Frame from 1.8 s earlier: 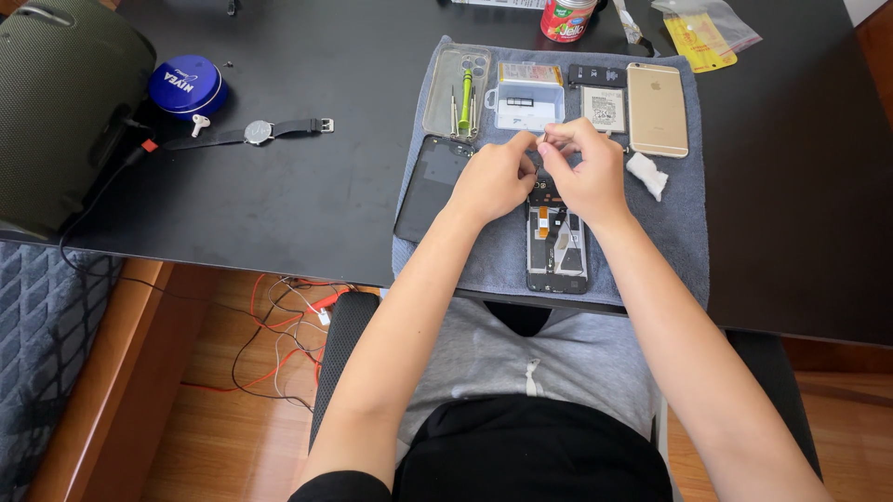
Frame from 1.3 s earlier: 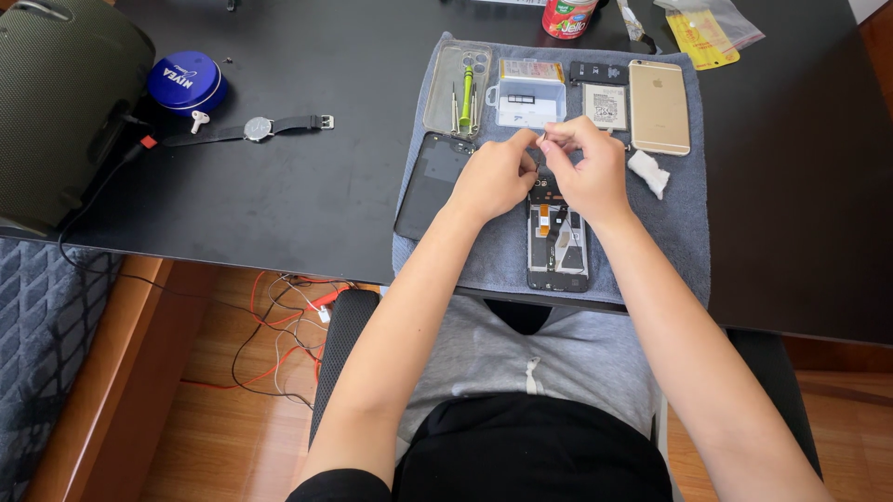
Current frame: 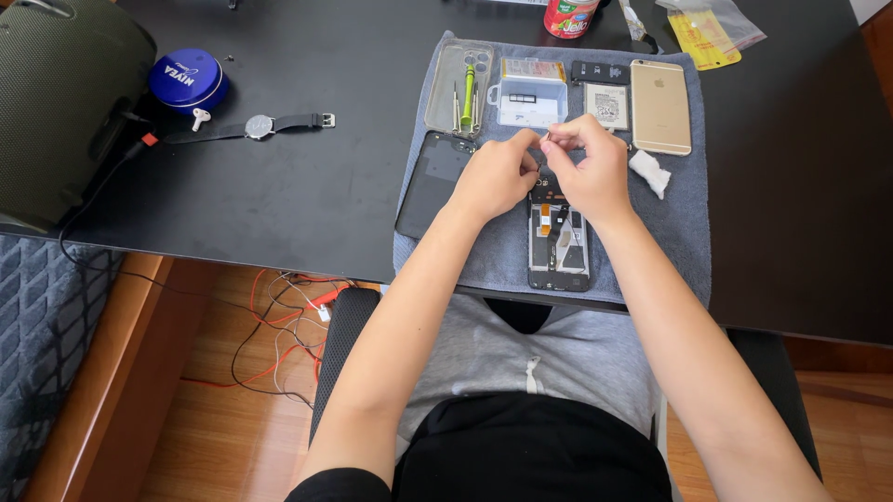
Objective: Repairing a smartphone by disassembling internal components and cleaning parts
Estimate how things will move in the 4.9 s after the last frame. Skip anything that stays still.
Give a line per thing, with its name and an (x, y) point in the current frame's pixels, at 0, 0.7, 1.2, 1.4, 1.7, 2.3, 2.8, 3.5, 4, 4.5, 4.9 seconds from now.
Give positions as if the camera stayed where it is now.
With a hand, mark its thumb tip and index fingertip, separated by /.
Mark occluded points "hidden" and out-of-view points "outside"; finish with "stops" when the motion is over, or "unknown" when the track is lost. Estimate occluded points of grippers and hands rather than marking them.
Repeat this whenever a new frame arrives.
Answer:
thin silver precision screwdriver: (541, 146) (543, 145) (542, 149) (543, 149) (545, 149) (543, 149) (582, 138) (676, 215) (683, 213) stops
left hand: (531, 178)/(538, 151) (525, 174)/(532, 158) (527, 172)/(536, 155) (527, 174)/(538, 156) (515, 174)/(542, 150) (517, 171)/(540, 153) (519, 174)/(543, 167) (530, 89)/(538, 93) (538, 107)/(538, 107) (535, 112)/(540, 108) (542, 105)/(543, 103)
right hand: (549, 139)/(551, 128) (548, 140)/(554, 131) (551, 141)/(556, 128) (551, 141)/(556, 129) (553, 142)/(560, 131) (549, 142)/(557, 132) (587, 119)/(597, 108) (686, 195)/(689, 187) stops

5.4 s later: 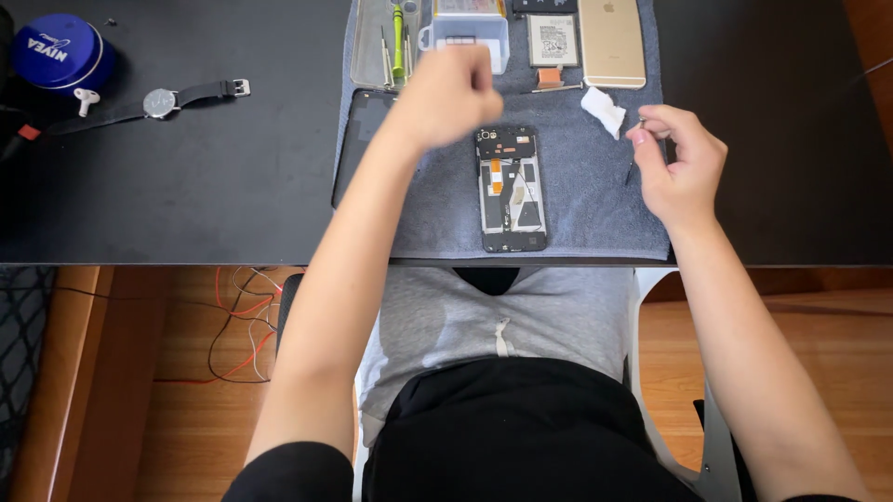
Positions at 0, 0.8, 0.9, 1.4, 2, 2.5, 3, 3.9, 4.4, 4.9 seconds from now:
thin silver precision screwdriver: (635, 151) (647, 148) (650, 148) (647, 159) (656, 160) (591, 133) (550, 90) (548, 96) (546, 99) (542, 103)
left hand: (484, 106)/(480, 100) (586, 195)/(586, 184) (588, 191)/(587, 181) (603, 195)/(602, 179) (605, 196)/(607, 183) (550, 169)/(572, 141) (523, 129)/(545, 82) (527, 125)/(546, 91) (525, 125)/(547, 87) (507, 118)/(527, 86)
right hand: (642, 129)/(642, 115) (668, 128)/(695, 120) (673, 126)/(702, 119) (667, 136)/(692, 130) (678, 134)/(708, 131) (600, 126)/(615, 116) (562, 68)/(572, 52) (558, 81)/(563, 69) stops

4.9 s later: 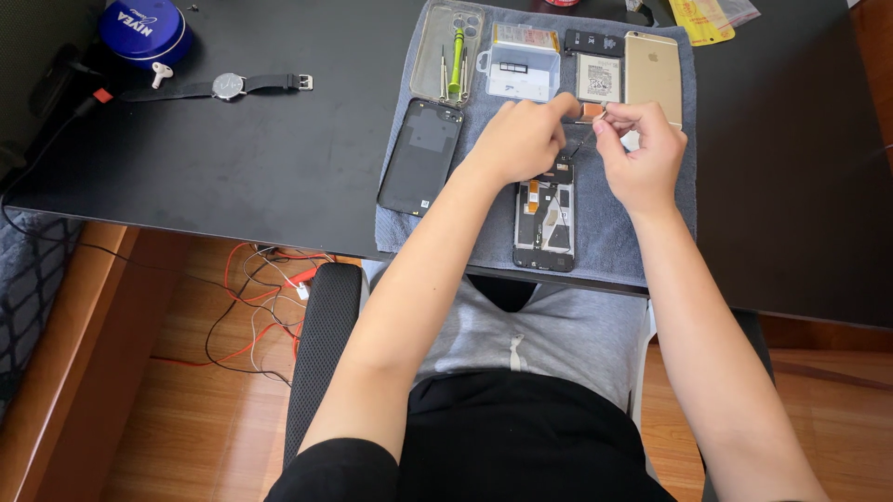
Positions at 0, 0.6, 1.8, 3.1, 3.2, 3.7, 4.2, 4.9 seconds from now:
left hand: (552, 142)/(574, 115) (540, 133)/(554, 131) (562, 174)/(561, 157) (563, 177)/(563, 161) (565, 178)/(563, 161) (562, 181)/(562, 160) stops

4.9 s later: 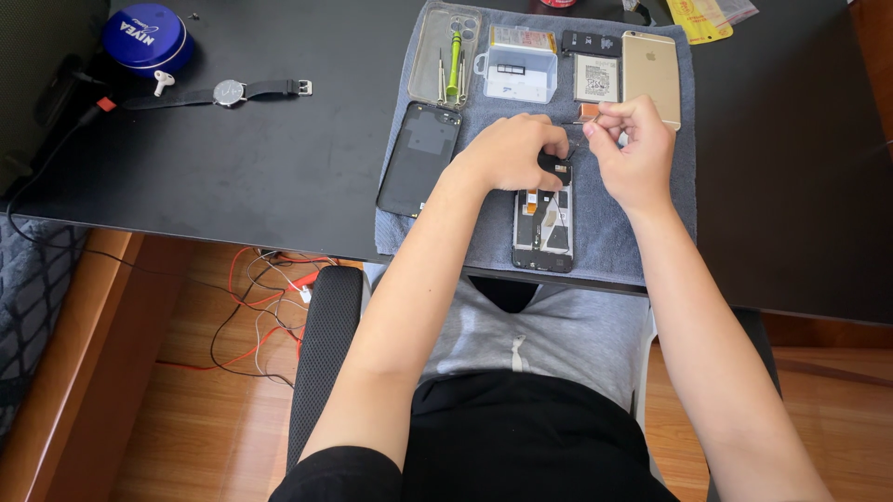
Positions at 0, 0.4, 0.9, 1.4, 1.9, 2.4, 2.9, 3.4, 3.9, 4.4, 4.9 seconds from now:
thin silver precision screwdriver: (585, 134) (625, 127) (636, 188) stops
left hand: (559, 188)/(563, 164) (557, 169)/(557, 148) (539, 45)/(543, 32) (528, 67)/(541, 60) (525, 73)/(538, 62) (516, 64)/(527, 63) (522, 74)/(536, 68) (523, 72)/(532, 63) (512, 70)/(523, 67) (515, 76)/(526, 74) (522, 77)/(519, 77)
right hand: (591, 123)/(602, 108) (629, 111)/(657, 99) (642, 170)/(653, 157) stops

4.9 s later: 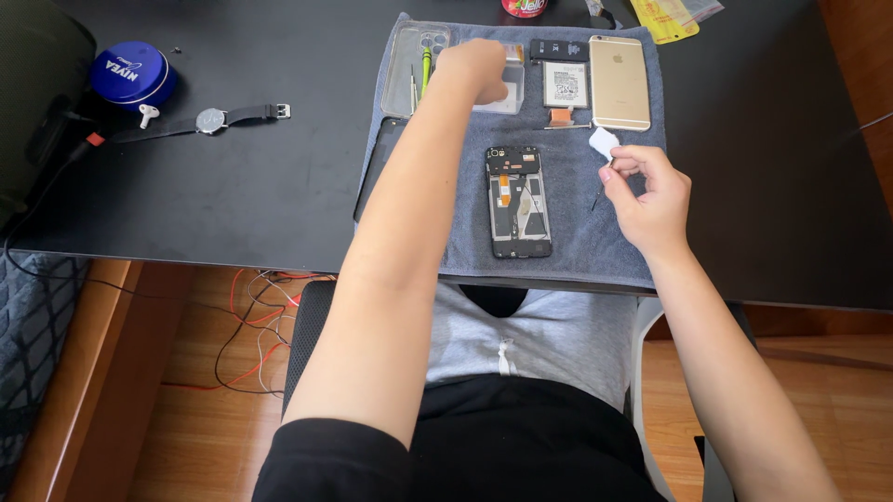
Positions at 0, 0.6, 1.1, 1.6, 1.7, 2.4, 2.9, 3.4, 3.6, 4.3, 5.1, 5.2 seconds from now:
left hand: (489, 86)/(487, 85) (503, 126)/(506, 128) (519, 171)/(524, 171) (547, 183)/(556, 186) (550, 185)/(560, 187) (552, 196)/(556, 196) (553, 197)/(561, 200) (557, 199)/(562, 203) (560, 201)/(564, 204) (565, 205)/(579, 198) (580, 209)/(594, 187) (581, 209)/(596, 188)
right hand: (607, 170)/(613, 156) (606, 168)/(611, 155) (604, 165)/(610, 153) (619, 160)/(633, 144) (613, 164)/(628, 148) (594, 174)/(602, 162) (601, 172)/(610, 160) (604, 169)/(612, 160) (620, 164)/(636, 153) (625, 165)/(645, 153) (636, 163)/(661, 158) (633, 165)/(658, 160)

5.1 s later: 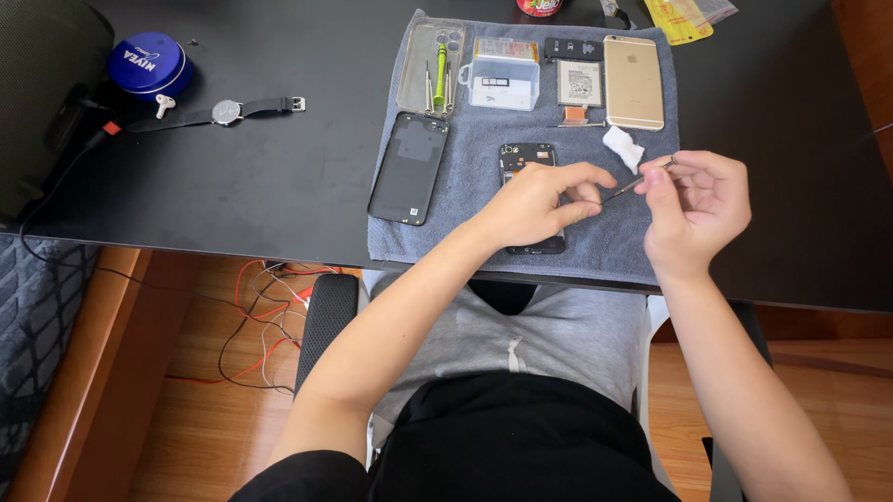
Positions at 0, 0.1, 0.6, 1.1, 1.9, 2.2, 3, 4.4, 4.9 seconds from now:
thin silver precision screwdriver: (635, 183) (635, 184) (621, 189) (605, 196) (606, 194) (614, 194) (589, 204) (561, 134) (557, 138)
left hand: (597, 210)/(612, 189) (598, 211)/(614, 190) (589, 216)/(613, 191) (573, 221)/(592, 195) (572, 226)/(614, 168) (576, 223)/(614, 166) (563, 231)/(607, 176) (543, 171)/(569, 125) (539, 164)/(564, 128)
right hand: (655, 165)/(681, 161) (653, 167)/(678, 163) (632, 174)/(654, 167) (611, 183)/(625, 173) (608, 182)/(617, 176) (623, 176)/(641, 165) (594, 192)/(603, 184) (571, 124)/(570, 119) (570, 130)/(569, 124)

